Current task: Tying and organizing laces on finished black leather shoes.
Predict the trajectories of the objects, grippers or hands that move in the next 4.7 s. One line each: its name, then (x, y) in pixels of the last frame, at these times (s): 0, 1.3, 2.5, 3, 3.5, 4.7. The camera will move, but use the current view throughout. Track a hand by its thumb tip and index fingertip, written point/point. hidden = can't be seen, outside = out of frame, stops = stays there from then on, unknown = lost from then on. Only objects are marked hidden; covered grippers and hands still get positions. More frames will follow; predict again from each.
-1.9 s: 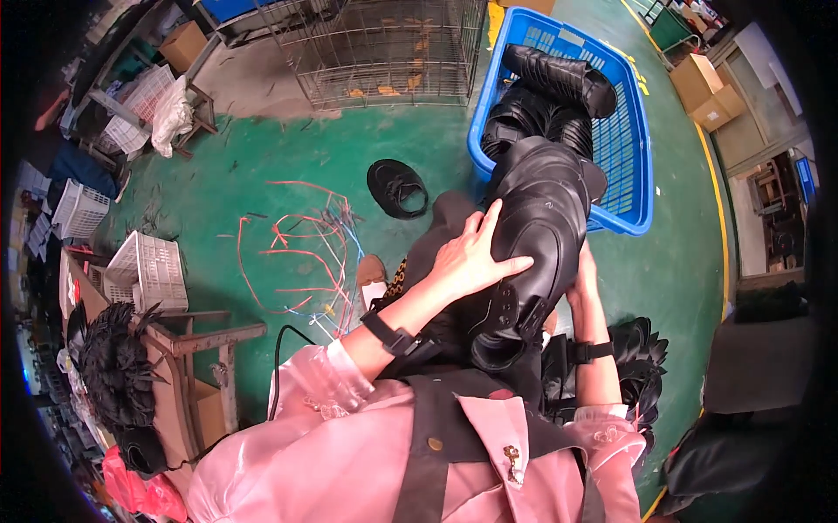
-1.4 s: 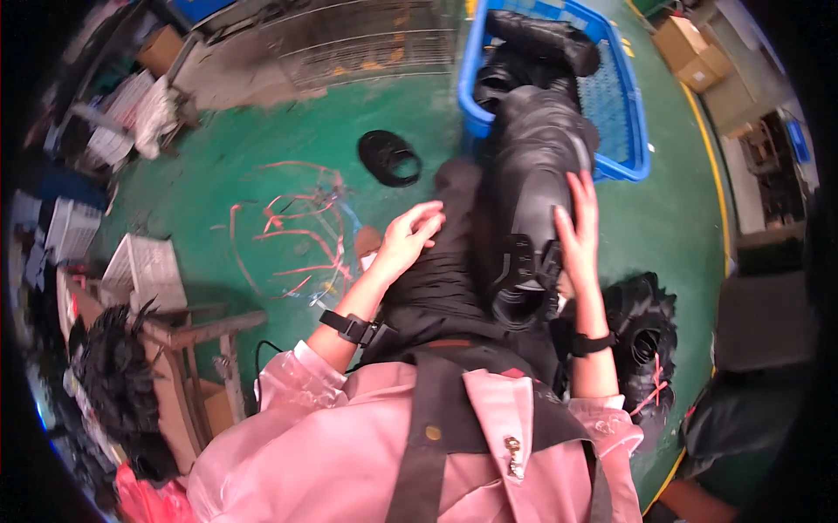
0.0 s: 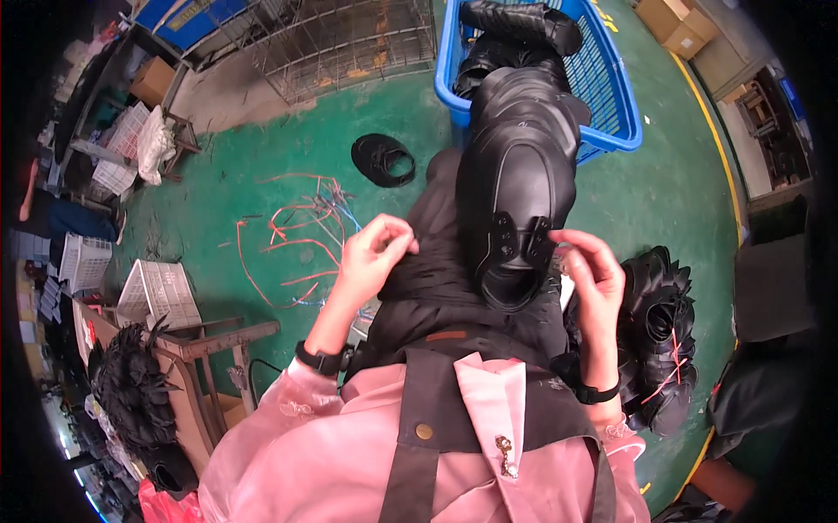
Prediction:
black shoelace: (452, 248) (365, 277) (493, 219) (515, 219) (535, 227) (546, 228)
left hand: (411, 244)/(410, 240) (192, 211)/(190, 208) (485, 230)/(483, 224) (505, 222)/(507, 212) (521, 224)/(525, 217) (525, 250)/(535, 218)
right hand: (564, 259)/(561, 233) (536, 313)/(521, 304) (509, 240)/(510, 220) (518, 228)/(528, 217) (556, 247)/(554, 250) (562, 229)/(560, 224)

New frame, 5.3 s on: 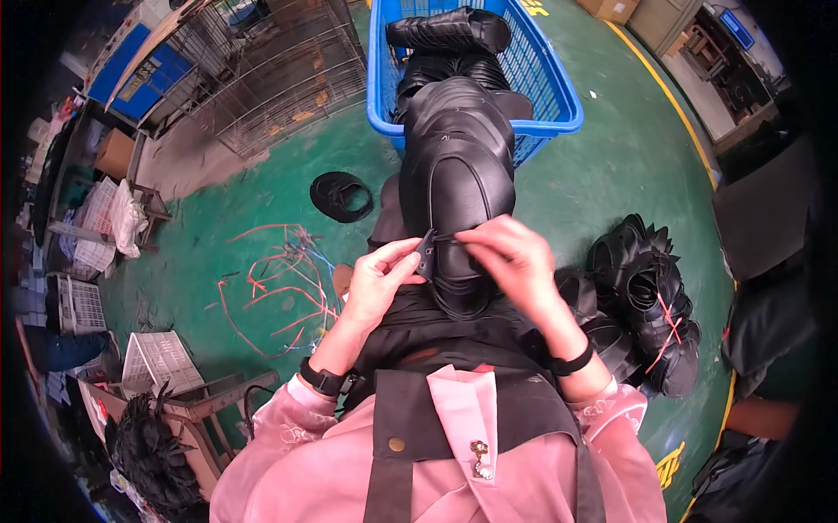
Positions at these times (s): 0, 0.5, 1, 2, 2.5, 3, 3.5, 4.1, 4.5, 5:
black shoelace: (445, 238) (436, 242) (433, 253) (488, 246) (492, 260) (434, 241) (384, 239) (399, 241) (383, 252) (393, 248)
left hand: (416, 255)/(421, 239) (428, 264)/(429, 242) (416, 254)/(418, 247) (480, 267)/(489, 237) (446, 261)/(456, 235) (368, 233)/(372, 223) (248, 221)/(245, 202) (223, 229)/(223, 216) (178, 276)/(176, 266) (207, 234)/(205, 223)
right hand: (479, 247)/(473, 234) (450, 255)/(452, 248) (448, 264)/(449, 244) (494, 246)/(491, 249) (527, 261)/(530, 260) (565, 260)/(569, 257) (471, 272)/(497, 247) (484, 258)/(496, 251) (473, 262)/(487, 254) (486, 256)/(493, 256)

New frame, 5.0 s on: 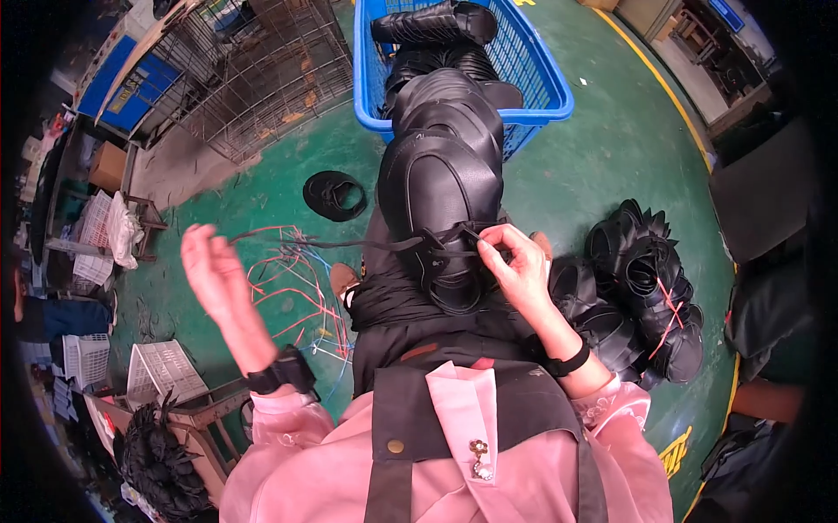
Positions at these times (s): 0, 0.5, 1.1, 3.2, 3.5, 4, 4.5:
black shoelace: (386, 245) (470, 234) (469, 241) (416, 261) (407, 263) (443, 245) (454, 239)
left hand: (200, 240)/(197, 229) (454, 247)/(453, 242) (459, 250)/(457, 244) (274, 250)/(277, 246) (279, 245)/(285, 238) (383, 216)/(395, 204) (431, 241)/(437, 229)
right hand: (481, 248)/(488, 247) (486, 247)/(489, 247) (477, 246)/(478, 241) (495, 276)/(510, 275) (490, 232)/(485, 234) (469, 261)/(444, 244) (468, 236)/(484, 234)

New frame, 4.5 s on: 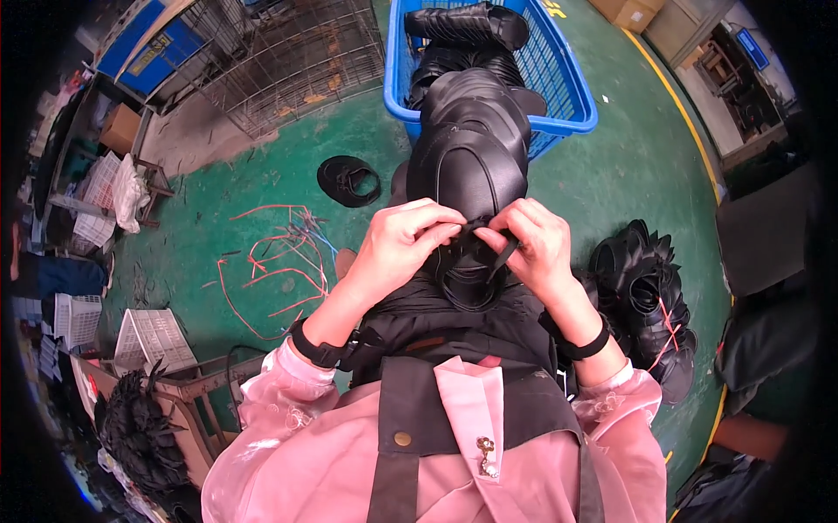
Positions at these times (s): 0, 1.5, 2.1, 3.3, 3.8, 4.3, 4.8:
black leather shoe upper: (466, 212) (468, 212) (467, 213) (466, 214) (469, 213) (388, 171) (399, 168)
stack of black shoe uppers: (473, 118) (473, 118) (473, 118) (473, 118) (473, 118) (481, 158) (473, 153)
black shoelace: (477, 233) (479, 236) (478, 227) (473, 245) (483, 238) (340, 161) (366, 172)
left hand: (453, 232)/(461, 221) (465, 258)/(467, 247) (463, 230)/(473, 219) (452, 257)/(458, 237) (443, 264)/(456, 210) (322, 198)/(320, 161) (367, 190)/(369, 176)
right hand: (490, 232)/(506, 232) (492, 240)/(497, 232) (480, 234)/(491, 221) (482, 259)/(493, 234) (514, 252)/(522, 253) (493, 236)/(506, 191) (506, 216)/(507, 182)

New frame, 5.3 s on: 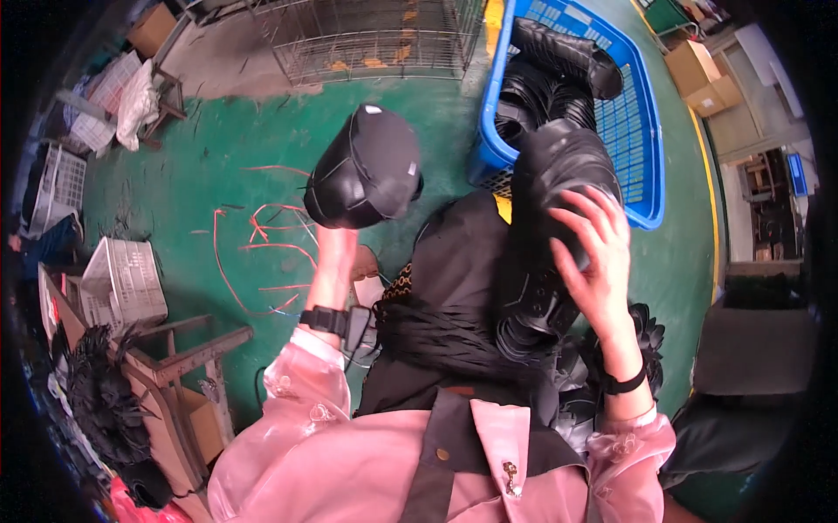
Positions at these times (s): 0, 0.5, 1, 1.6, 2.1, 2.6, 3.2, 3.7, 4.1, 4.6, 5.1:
black leather shoe upper: (364, 167) (388, 178) (385, 164) stops
black leather shoe upper: hidden (437, 203) (437, 203) (437, 203) (447, 217) (424, 170) (586, 339) (571, 320) (565, 308) (564, 296) (553, 305)
stack of black shoe uppers: (557, 235) (559, 222) (556, 208) (556, 207) (556, 204) (568, 240) (588, 199) (587, 199) (588, 195) (588, 195) (584, 212)
black shoelace: (411, 185) (398, 179) (392, 162) stops
left hand: (345, 190)/(350, 173) (387, 190)/(389, 174) (383, 177)/(384, 158) (383, 181)/(377, 161) (443, 228)/(444, 224) (387, 199)/(392, 186) (524, 318)/(518, 317) (503, 280)/(502, 280) (496, 277)/(493, 283) (511, 259)/(503, 269) (468, 370)/(475, 361)
right hand: (564, 245)/(564, 212) (591, 245)/(598, 213) (593, 248)/(605, 221) (593, 247)/(608, 223) (591, 246)/(605, 221) (594, 246)/(602, 214) (618, 243)/(606, 224) (599, 243)/(608, 213) (600, 235)/(602, 204) (605, 237)/(614, 203) (604, 258)/(621, 228)

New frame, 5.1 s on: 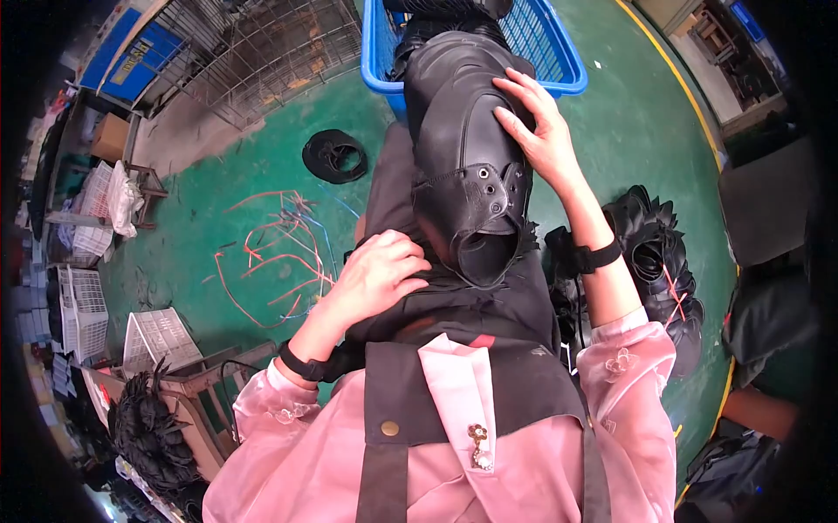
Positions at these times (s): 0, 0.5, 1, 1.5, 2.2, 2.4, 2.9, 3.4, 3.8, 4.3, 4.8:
black leather shoe upper: (474, 183) (471, 186) (471, 186) (471, 186) (468, 170) (475, 172) (469, 173) stops
black shoelace: (426, 271) (420, 271) (368, 261) (355, 271) (504, 254) (512, 264) (500, 234) (291, 281) (216, 341) (170, 346) (301, 230)
bundle of black shoelaces: (452, 290) (452, 290) (406, 295) (408, 300) (448, 322) (462, 330) (471, 310) (393, 292) (386, 288) (375, 292) (431, 299)
left hand: (421, 278)/(421, 265) (408, 265)/(408, 262) (358, 234)/(358, 237) (341, 245)/(342, 246) (477, 252)/(477, 243) (479, 253)/(478, 245) (475, 243)/(472, 239) (186, 232)/(192, 217) (103, 369)/(103, 354) (62, 363)/(64, 361) (386, 237)/(385, 231)
right hand: (496, 116)/(500, 84) (493, 239)/(487, 218) (421, 327)/(389, 276) (416, 304)/(413, 296) (495, 353)/(498, 337) (521, 364)/(524, 345) (522, 329)/(525, 296) (442, 308)/(422, 288) (424, 315)/(409, 304) (421, 313)/(406, 304) (485, 257)/(480, 248)

